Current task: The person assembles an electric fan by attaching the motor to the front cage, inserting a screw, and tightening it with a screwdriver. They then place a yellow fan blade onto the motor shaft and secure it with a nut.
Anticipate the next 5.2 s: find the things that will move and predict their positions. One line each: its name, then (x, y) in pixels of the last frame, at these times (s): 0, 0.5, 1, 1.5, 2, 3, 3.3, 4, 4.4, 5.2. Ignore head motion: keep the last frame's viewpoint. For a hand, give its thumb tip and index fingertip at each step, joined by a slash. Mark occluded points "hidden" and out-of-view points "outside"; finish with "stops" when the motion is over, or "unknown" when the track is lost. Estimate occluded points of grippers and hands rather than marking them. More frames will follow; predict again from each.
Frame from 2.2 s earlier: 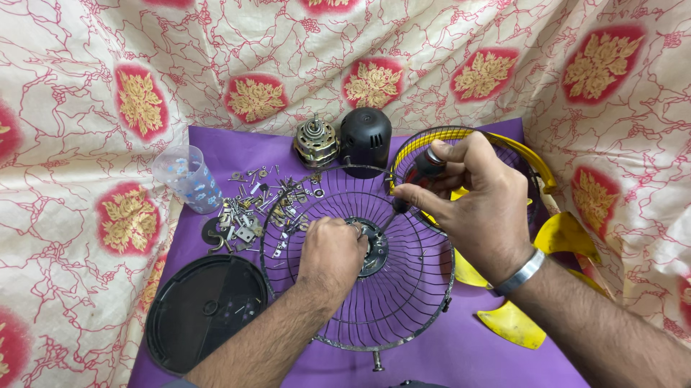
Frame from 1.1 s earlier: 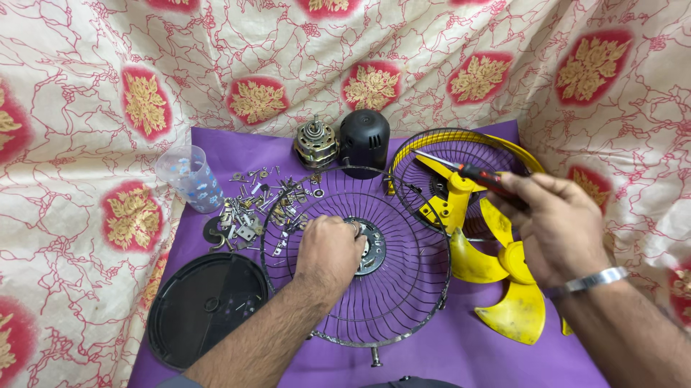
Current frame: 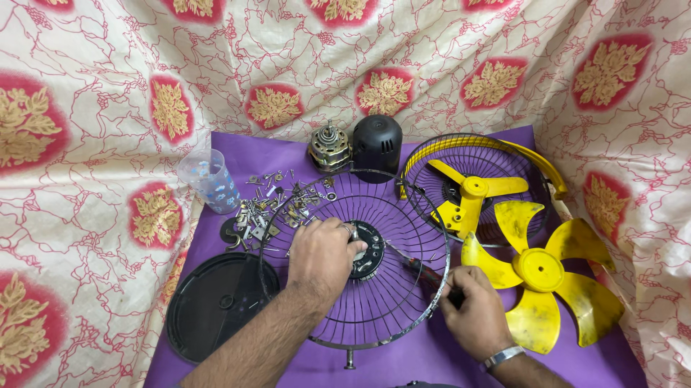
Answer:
red and black screwdriver: (428, 274) (411, 279) stops
yellow five-blade fan propeller: (538, 269) (538, 269) (538, 269) (540, 267) (552, 216) (457, 200) (446, 188) (361, 231) (357, 228) (393, 211)
left hand: (365, 247)/(350, 239) (360, 243)/(345, 234) (361, 242)/(348, 235) (376, 247)/(364, 242) (374, 247)/(367, 238) (371, 233)/(367, 229) (356, 242)/(362, 229) (282, 223)/(268, 200) (280, 231)/(299, 238) (279, 218)/(310, 234)
right hand: (444, 300)/(449, 291) (435, 245)/(434, 243) (476, 236)/(486, 235) (511, 263)/(542, 249) (561, 197)/(552, 199) (500, 188)/(450, 182) (469, 176)/(451, 166) (353, 248)/(362, 216) (356, 250)/(365, 195) (394, 227)/(400, 179)

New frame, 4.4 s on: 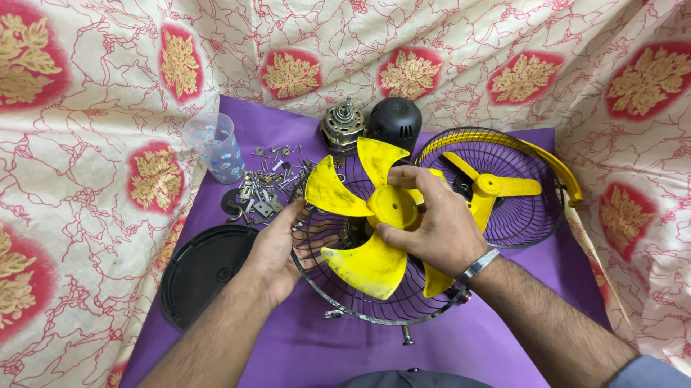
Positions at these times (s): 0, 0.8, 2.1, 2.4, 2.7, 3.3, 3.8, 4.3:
yellow five-blade fan propeller: (394, 207) (431, 193) (534, 280) stops
small metal screw: hidden hidden hidden hidden hidden hidden (287, 147) (359, 215)
left hand: (299, 202)/(317, 212) (300, 189)/(329, 209) (274, 188)/(316, 204) (275, 216)/(266, 213) (257, 210)/(254, 204) (300, 178)/(302, 174) (286, 155)/(292, 155) (355, 210)/(360, 217)
right hand: (381, 230)/(396, 174) (423, 211)/(434, 161) (366, 331)/(355, 300) (373, 319)/(362, 302) (374, 322)/(361, 303) (375, 324)/(363, 303) (377, 326)/(366, 305) (369, 269)/(375, 230)

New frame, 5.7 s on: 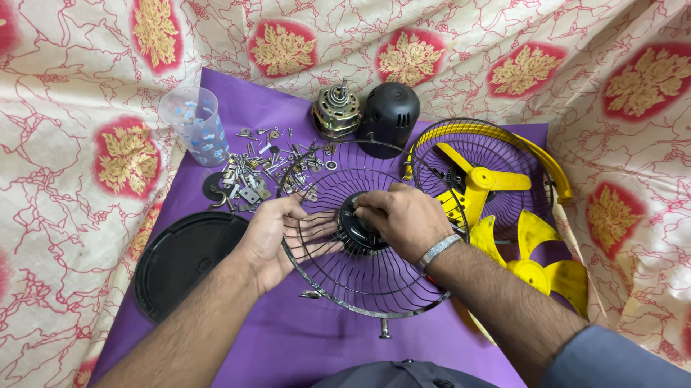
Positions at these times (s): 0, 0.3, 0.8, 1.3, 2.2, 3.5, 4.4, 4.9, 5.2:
small metal screw: hidden hidden (403, 182) (382, 207) (365, 203) (356, 200) hidden hidden hidden
left hand: (301, 209)/(304, 195) (301, 216)/(321, 211) (304, 206)/(329, 219) (290, 181)/(317, 197) (288, 189)/(312, 201) (295, 193)/(319, 208) (296, 190)/(315, 201) (290, 186)/(315, 198) (292, 186)/(314, 197)
right hand: (359, 212)/(359, 205) (355, 201)/(357, 195) (414, 186)/(414, 185) (394, 209)/(389, 197) (372, 207)/(370, 199) (365, 205)/(363, 201) (353, 213)/(357, 211) (344, 218)/(355, 218) (344, 219)/(352, 217)

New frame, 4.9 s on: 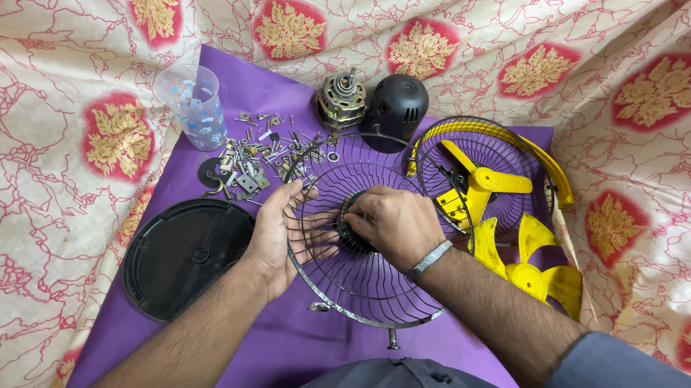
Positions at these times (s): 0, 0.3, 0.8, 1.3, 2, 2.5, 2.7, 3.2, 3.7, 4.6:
small metal screw: hidden hidden hidden hidden hidden hidden hidden (433, 210) (414, 212) hidden
left hand: (294, 181)/(318, 195) (295, 181)/(317, 194) (288, 173)/(316, 193) (251, 189)/(249, 188) (228, 193)/(214, 192) (316, 208)/(317, 211) (310, 212)/(315, 215) (305, 204)/(321, 214) (304, 198)/(328, 218) (302, 176)/(324, 192)
right hand: (349, 218)/(360, 218) (348, 219)/(356, 217) (350, 213)/(355, 213) (363, 188)/(368, 191) (361, 190)/(365, 193) (429, 178)/(425, 183) (472, 193)/(468, 201) (440, 215)/(434, 210) (418, 223)/(415, 211) (447, 190)/(435, 189)

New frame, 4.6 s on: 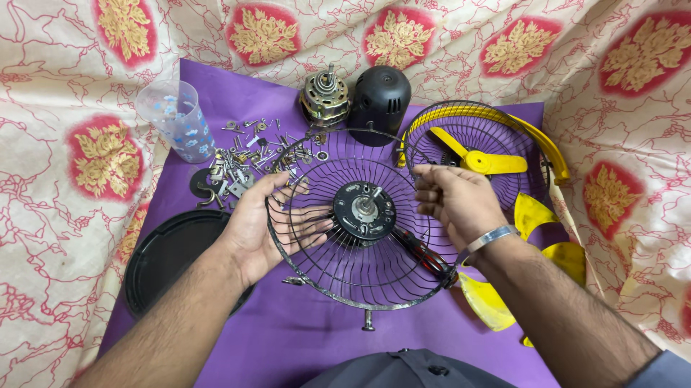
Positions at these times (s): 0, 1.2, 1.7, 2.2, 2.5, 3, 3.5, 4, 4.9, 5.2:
small metal screw: hidden (358, 200) (359, 203) (358, 201) (359, 199) (391, 188) (364, 202) (365, 200) (357, 202) (358, 200)
left hand: (284, 173)/(309, 188) (273, 192)/(309, 207) (274, 202)/(302, 204) (283, 214)/(288, 211) (275, 202)/(237, 150) (360, 242)/(358, 193) (367, 244)/(346, 199) (362, 258)/(349, 202) (366, 257)/(334, 205) (369, 259)/(341, 204)
right hand: (430, 172)/(418, 173) (368, 199)/(364, 192) (369, 204)/(364, 196) (369, 201)/(363, 194) (372, 200)/(366, 193) (395, 198)/(392, 184) (371, 205)/(369, 193) (372, 202)/(370, 195) (364, 204)/(364, 197) (365, 202)/(365, 194)

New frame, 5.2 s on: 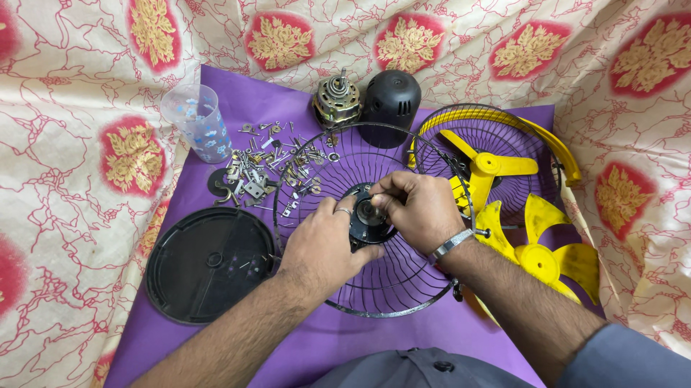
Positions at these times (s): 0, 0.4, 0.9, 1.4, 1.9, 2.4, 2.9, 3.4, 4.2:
small metal screw: (369, 198) (371, 198) (366, 197) hidden hidden hidden (399, 218) hidden hidden
left hand: (380, 256)/(353, 202) (372, 270)/(359, 225) (349, 205)/(357, 179) (334, 203)/(370, 172) (356, 240)/(353, 174) (361, 235)/(357, 189) (376, 215)/(370, 205) (376, 207)/(366, 200) (375, 214)/(369, 199)
right hand: (376, 200)/(376, 192) (378, 198)/(377, 193) (372, 202)/(366, 192) (398, 198)/(392, 190) (397, 195)/(392, 187) (412, 205)/(415, 191) (402, 229)/(402, 212) (396, 231)/(395, 212) (435, 199)/(443, 188)

